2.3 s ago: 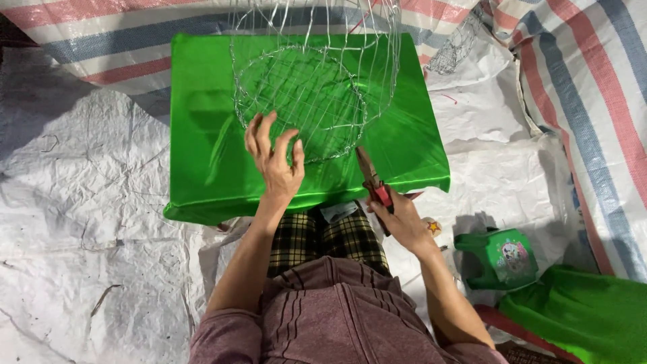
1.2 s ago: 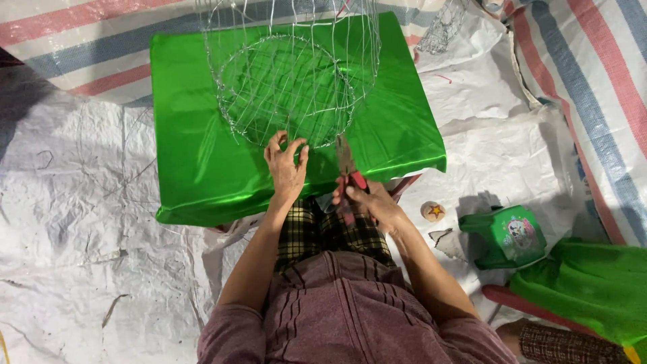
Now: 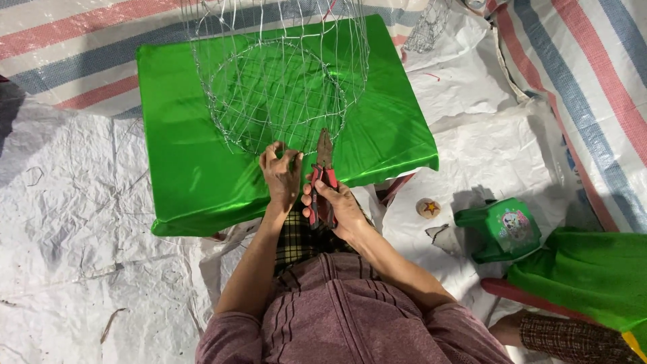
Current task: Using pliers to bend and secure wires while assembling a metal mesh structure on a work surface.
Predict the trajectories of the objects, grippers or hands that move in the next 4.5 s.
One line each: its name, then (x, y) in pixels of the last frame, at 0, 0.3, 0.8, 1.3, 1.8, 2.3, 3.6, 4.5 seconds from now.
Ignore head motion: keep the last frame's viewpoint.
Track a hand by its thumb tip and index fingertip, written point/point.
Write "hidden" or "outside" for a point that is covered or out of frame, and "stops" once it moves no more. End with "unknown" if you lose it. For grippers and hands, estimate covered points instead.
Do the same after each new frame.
red-handled pliers: (323, 174) (323, 174) (331, 186) (341, 184) (336, 173) stops
right hand: (317, 183)/(308, 177) (315, 181)/(308, 176) (330, 193)/(316, 186) (340, 190)/(327, 182) (338, 176)/(321, 168) (340, 177)/(322, 168) stops

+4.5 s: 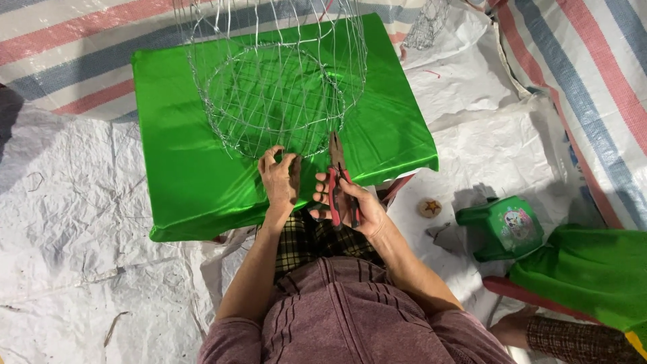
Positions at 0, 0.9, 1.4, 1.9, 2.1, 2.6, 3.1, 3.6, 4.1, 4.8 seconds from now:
red-handled pliers: (340, 176) (337, 178) (339, 169) (341, 169) (342, 168) (341, 167) (345, 163) (345, 172) (343, 197) (337, 181)
left hand: (301, 156)/(295, 159) (302, 156)/(295, 158) (300, 154)/(294, 157) (301, 154)/(294, 157) (300, 154)/(294, 157) (300, 154)/(294, 158) (301, 155)/(294, 159) (301, 156)/(294, 159) (299, 169)/(294, 164) (221, 138)/(218, 129)
right hand: (344, 180)/(320, 175) (340, 185)/(337, 183) (339, 176)/(335, 175) (341, 170)/(333, 177) (342, 169)/(333, 177) (340, 172)/(330, 176) (343, 168)/(339, 174) (344, 175)/(334, 180) (340, 211)/(343, 212) (331, 207)/(334, 198)

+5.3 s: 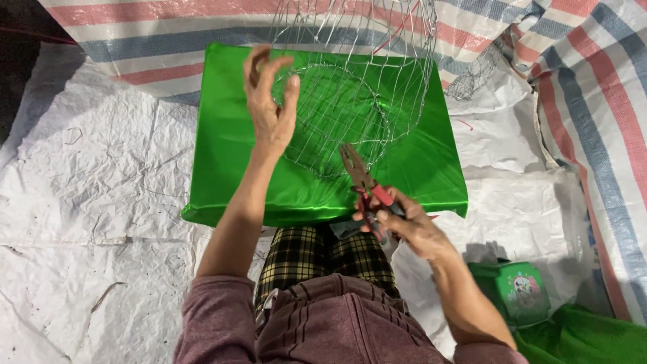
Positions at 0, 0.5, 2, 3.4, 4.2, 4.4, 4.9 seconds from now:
red-handled pliers: (366, 188) (364, 155) (303, 154) (297, 148) (296, 152) (299, 154) (300, 145)
wire mesh basket: (346, 86) (346, 86) (346, 86) (343, 75) (343, 72) stops
left hand: (296, 78)/(292, 62) (294, 105)/(290, 92) (282, 139)/(276, 122) (288, 132)/(292, 133) (291, 171)/(290, 133) (291, 139)/(289, 124) (284, 135)/(288, 127)
right hand: (377, 219)/(371, 202) (376, 178)/(367, 173) (317, 165)/(305, 168) (309, 158)/(295, 157) (298, 158)/(293, 167) (302, 163)/(298, 168) (301, 151)/(297, 161)

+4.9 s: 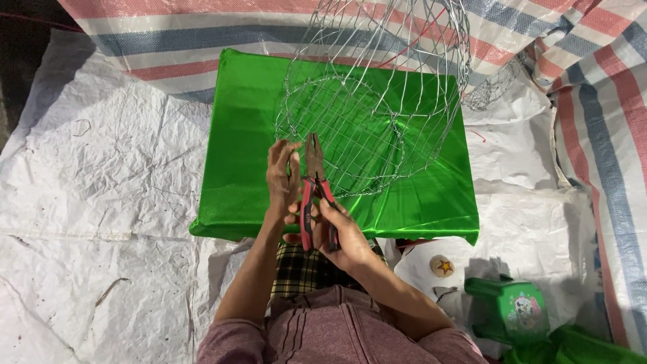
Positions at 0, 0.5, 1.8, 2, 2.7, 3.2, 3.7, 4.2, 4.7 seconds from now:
red-handled pliers: (316, 185) (314, 182) (336, 228) (337, 229) (328, 225) (319, 192) (316, 183) stops
left hand: (295, 155)/(300, 146) (300, 161)/(302, 159) (295, 201)/(302, 195) (313, 231)/(321, 229) (320, 234)/(331, 244) (308, 196)/(316, 198) (293, 184)/(303, 180) (292, 160)/(294, 151) (304, 151)/(304, 151)
right hand: (316, 192)/(312, 201) (318, 195)/(315, 201) (330, 246)/(338, 236) (335, 247)/(341, 242) (328, 240)/(331, 226) (324, 202)/(321, 199) (321, 199)/(322, 195) (325, 195)/(320, 190) (332, 187)/(316, 186)

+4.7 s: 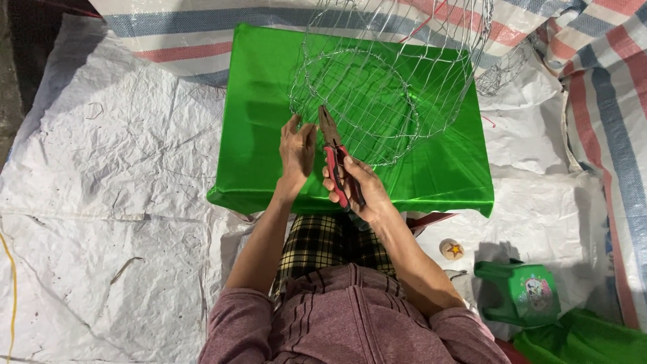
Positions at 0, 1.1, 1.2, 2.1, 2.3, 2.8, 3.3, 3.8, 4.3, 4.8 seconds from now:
red-handled pliers: (336, 154) (345, 187) (355, 193) (484, 85) (492, 75) (483, 58) (469, 56) (463, 53) (463, 50) (472, 67)
left hand: (316, 128)/(316, 129) (281, 123)/(284, 109) (293, 108)/(291, 93) (379, 87)/(378, 87) (381, 88)/(380, 89) (381, 91)/(382, 93) stops
right hand: (347, 157)/(330, 158) (350, 203)/(347, 196) (359, 210)/(357, 204) (503, 108)/(498, 106) (511, 98)/(514, 89) (505, 82)/(525, 80) (490, 82)/(510, 78) (493, 77)/(508, 66) (515, 66)/(502, 67) (503, 94)/(500, 91)

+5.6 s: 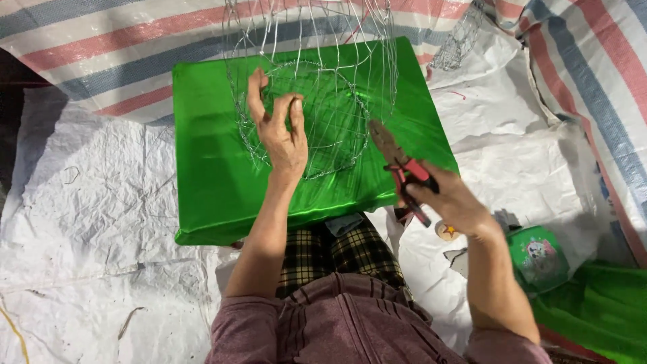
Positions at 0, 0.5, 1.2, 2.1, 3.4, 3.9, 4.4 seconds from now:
red-handled pliers: (401, 168) (383, 186) (367, 201) (378, 199) (388, 197) (389, 200) (396, 196)
wire mesh basket: (309, 84) (313, 87) (308, 91) (308, 91) (329, 83) (325, 93) (328, 91)
left hand: (296, 97)/(302, 101) (300, 118)/(299, 115) (310, 179)/(313, 178) (311, 94)/(279, 62) (252, 37)/(214, 8) (261, 47)/(234, 12) (262, 67)/(227, 35)
right hand: (405, 191)/(401, 178) (379, 209)/(375, 203) (365, 221)/(360, 213) (380, 219)/(374, 213) (389, 215)/(382, 210) (390, 217)/(384, 211) (395, 219)/(387, 204)

